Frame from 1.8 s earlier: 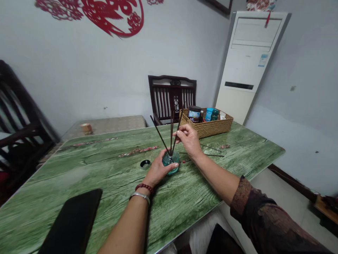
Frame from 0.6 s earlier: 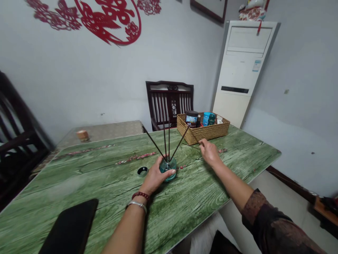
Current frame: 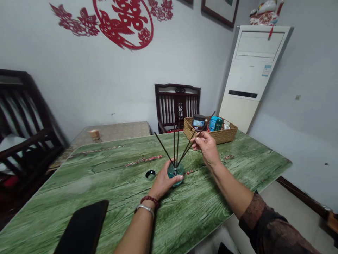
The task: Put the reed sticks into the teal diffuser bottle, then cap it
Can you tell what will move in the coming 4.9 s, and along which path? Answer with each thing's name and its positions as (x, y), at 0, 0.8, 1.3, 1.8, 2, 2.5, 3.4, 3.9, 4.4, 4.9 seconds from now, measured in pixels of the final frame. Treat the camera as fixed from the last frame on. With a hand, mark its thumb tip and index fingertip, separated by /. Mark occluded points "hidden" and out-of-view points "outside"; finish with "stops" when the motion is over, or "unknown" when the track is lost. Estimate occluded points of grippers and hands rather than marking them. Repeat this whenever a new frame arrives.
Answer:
dark reed stick: (198, 137) (182, 145) (183, 144) (185, 142) hidden hidden hidden hidden hidden hidden
dark reed stick: hidden hidden (215, 152) (210, 154) (209, 155) (206, 156) (210, 139) (188, 147) hidden hidden
right hand: (195, 137)/(197, 137) (198, 146)/(196, 148) (186, 140)/(186, 131) (190, 132)/(186, 119) (205, 126)/(200, 121) (209, 157)/(208, 158) (202, 147)/(202, 147) (184, 152)/(187, 152) (184, 166)/(182, 161) (192, 164)/(191, 164)

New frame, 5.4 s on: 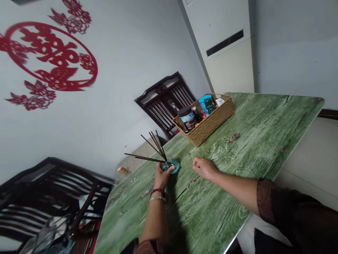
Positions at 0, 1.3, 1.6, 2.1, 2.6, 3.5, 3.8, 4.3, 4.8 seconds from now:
teal glass diffuser bottle: (171, 167) (167, 164) (167, 164) (171, 164) (173, 171) (178, 189) (178, 189) (178, 189) (179, 185)
silver ring cap with dark inside: (160, 199) (160, 199) (160, 199) (160, 199) (160, 199) (154, 188) (167, 180) (173, 178) (172, 179)
bunch of dark reed sticks: (155, 148) (155, 148) (155, 148) (153, 147) (154, 159) (218, 156) (218, 157) (219, 160) (219, 160)
left hand: (175, 166)/(167, 162) (162, 182)/(150, 173) (158, 181)/(148, 174) (173, 160)/(164, 154) unknown
right hand: (195, 167)/(193, 168) (186, 159)/(181, 149) (185, 158)/(181, 149) (161, 164)/(165, 143) (159, 167)/(160, 171) (216, 157)/(217, 152) (216, 157)/(217, 152) (189, 182)/(186, 169) (181, 193)/(177, 174)

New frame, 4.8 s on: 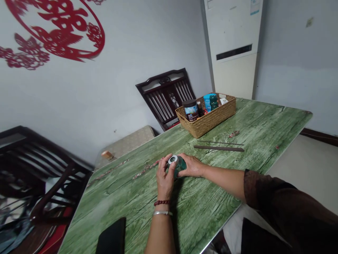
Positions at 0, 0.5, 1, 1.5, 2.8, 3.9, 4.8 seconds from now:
teal glass diffuser bottle: (178, 167) (178, 169) (173, 169) stops
silver ring cap with dark inside: (173, 160) (173, 164) (168, 165) (167, 165) stops
left hand: (173, 163)/(172, 155) (171, 166)/(166, 154) (175, 166)/(161, 156) (174, 165)/(160, 157) (146, 172)/(142, 183) (158, 182)/(154, 198) (160, 165)/(155, 157)
right hand: (177, 177)/(176, 159) (177, 182)/(175, 163) (172, 181)/(175, 164) (172, 175)/(174, 162) (167, 180)/(172, 161) unknown

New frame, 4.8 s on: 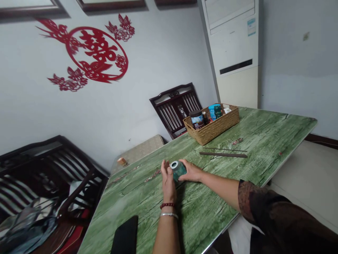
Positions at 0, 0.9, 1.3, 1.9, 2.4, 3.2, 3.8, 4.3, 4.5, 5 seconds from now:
silver ring cap with dark inside: (174, 165) (174, 166) (174, 166) (173, 166) (173, 166) (156, 182) (157, 188) stops
right hand: (178, 181)/(178, 160) (180, 180)/(178, 164) (180, 180)/(178, 164) (179, 180)/(178, 164) (180, 180)/(177, 165) (179, 184)/(177, 166) (195, 158)/(195, 158) (218, 154)/(219, 152) (221, 152)/(222, 152) (204, 147)/(203, 145)

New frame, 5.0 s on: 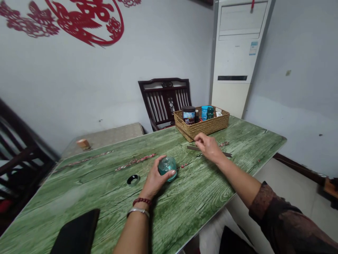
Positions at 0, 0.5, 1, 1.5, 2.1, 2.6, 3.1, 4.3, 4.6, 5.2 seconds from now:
dark reed stick: (196, 140) (172, 134) (170, 140) stops
dark reed stick: hidden hidden hidden hidden hidden (202, 140) (178, 133) (174, 144) stops
dark reed stick: hidden hidden hidden hidden hidden hidden hidden (206, 154) (205, 156) (201, 138)
right hand: (196, 143)/(195, 142) (169, 135)/(172, 135) (182, 144)/(181, 143) (206, 152)/(205, 151) (205, 153)/(205, 154) (202, 143)/(201, 141) (178, 132)/(181, 130) (208, 154)/(207, 154) (205, 156)/(206, 155) (200, 135)/(201, 133)

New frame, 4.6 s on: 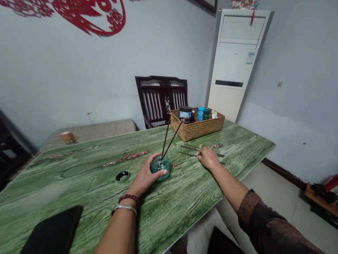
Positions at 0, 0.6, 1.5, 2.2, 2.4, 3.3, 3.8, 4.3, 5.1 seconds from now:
dark reed stick: (199, 157) (196, 138) (167, 136) (170, 135) (170, 135) (170, 135) (170, 135) hidden hidden
dark reed stick: hidden hidden hidden hidden hidden (201, 152) (200, 153) (178, 124) (172, 140)
right hand: (199, 156)/(199, 155) (196, 134)/(197, 133) (164, 141)/(160, 139) (202, 151)/(200, 151) (201, 152)/(200, 153) (201, 154)/(201, 154) (200, 151)/(200, 152) (173, 128)/(176, 128) (183, 140)/(180, 136)

